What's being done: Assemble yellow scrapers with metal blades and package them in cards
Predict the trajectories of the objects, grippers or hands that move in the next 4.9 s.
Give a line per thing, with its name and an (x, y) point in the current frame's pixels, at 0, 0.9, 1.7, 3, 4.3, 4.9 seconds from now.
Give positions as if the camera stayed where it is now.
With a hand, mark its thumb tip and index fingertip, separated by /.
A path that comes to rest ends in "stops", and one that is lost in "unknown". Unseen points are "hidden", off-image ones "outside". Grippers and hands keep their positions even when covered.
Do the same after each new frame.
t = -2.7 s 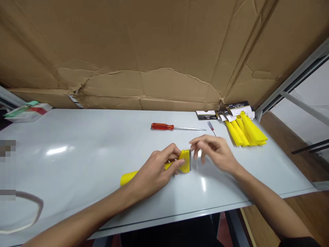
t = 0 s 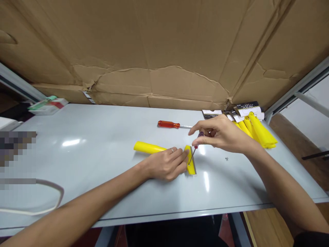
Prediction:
small clear-handled screwdriver: (195, 148) (189, 141) (185, 141) (195, 148) (229, 148) (232, 148)
left hand: (187, 165)/(183, 164) (186, 158)/(186, 155) (183, 159)/(179, 160) (187, 163)/(180, 161) (186, 159)/(188, 160) (187, 176)/(191, 171)
right hand: (191, 139)/(191, 139) (190, 126)/(185, 113) (184, 133)/(185, 127) (202, 140)/(205, 146) (231, 158)/(227, 157) (201, 160)/(200, 161)

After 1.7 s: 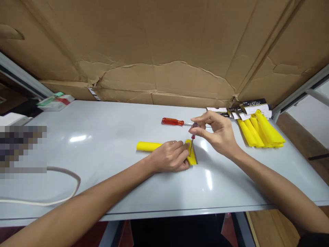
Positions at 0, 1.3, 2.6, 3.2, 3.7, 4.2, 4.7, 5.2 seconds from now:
yellow scraper with metal blade: (168, 149) (168, 149) (171, 147) (173, 153) (170, 157) (169, 151) (165, 164) (172, 175)
small clear-handled screwdriver: (193, 139) (201, 146) (235, 147) (240, 147) stops
small silver screw: hidden hidden hidden (200, 155) (193, 148) (185, 141) (177, 133) (186, 144)
left hand: (188, 157)/(184, 157) (192, 161)/(185, 159) (192, 156)/(194, 158) (192, 173)/(196, 168) (193, 177)/(196, 169) (192, 168)/(190, 166) (192, 143)/(187, 141) (199, 156)/(193, 152)
right hand: (191, 131)/(192, 124) (208, 138)/(211, 144) (237, 157)/(232, 156) (207, 158)/(205, 159) (202, 154)/(201, 156) (201, 146)/(199, 142) (226, 155)/(225, 161) (203, 159)/(199, 160)

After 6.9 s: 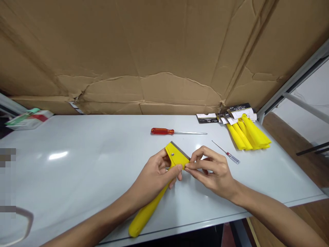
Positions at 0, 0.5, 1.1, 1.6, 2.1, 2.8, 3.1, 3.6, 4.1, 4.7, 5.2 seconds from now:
yellow scraper with metal blade: (160, 189) (157, 185) (160, 187) (156, 172) (161, 170) stops
small clear-handled screwdriver: (226, 153) (226, 153) (226, 153) (226, 152) (207, 145) (198, 155) (191, 159) (175, 159) (181, 162) (182, 164) (189, 152)
left hand: (187, 164)/(181, 163) (185, 165)/(178, 157) (185, 171)/(183, 167) (171, 165)/(179, 165) (176, 174)/(185, 182) (178, 177)/(191, 186) (179, 178)/(183, 185) (181, 177)/(179, 179) stops
right hand: (188, 169)/(186, 171) (189, 172)/(184, 165) (183, 173)/(188, 160) (225, 150)/(223, 147) (212, 142)/(209, 139) (200, 150)/(198, 148) (182, 158)/(183, 149) (184, 151)/(172, 137) (189, 156)/(182, 144) (184, 159)/(176, 147) (190, 145)/(200, 145)

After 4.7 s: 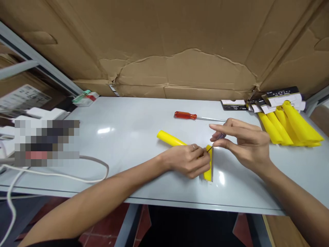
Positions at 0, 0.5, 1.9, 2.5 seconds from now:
yellow scraper with metal blade: (186, 150) (185, 150) (187, 140) (176, 134)
small clear-handled screwdriver: (214, 144) (215, 136) (221, 139) (228, 138)
left hand: (205, 161)/(201, 160) (205, 160)/(201, 160) (205, 153)/(204, 155) (200, 138)/(210, 137)
right hand: (212, 141)/(206, 127) (218, 129)/(227, 131) (223, 134)/(234, 147) (234, 141)/(228, 137)

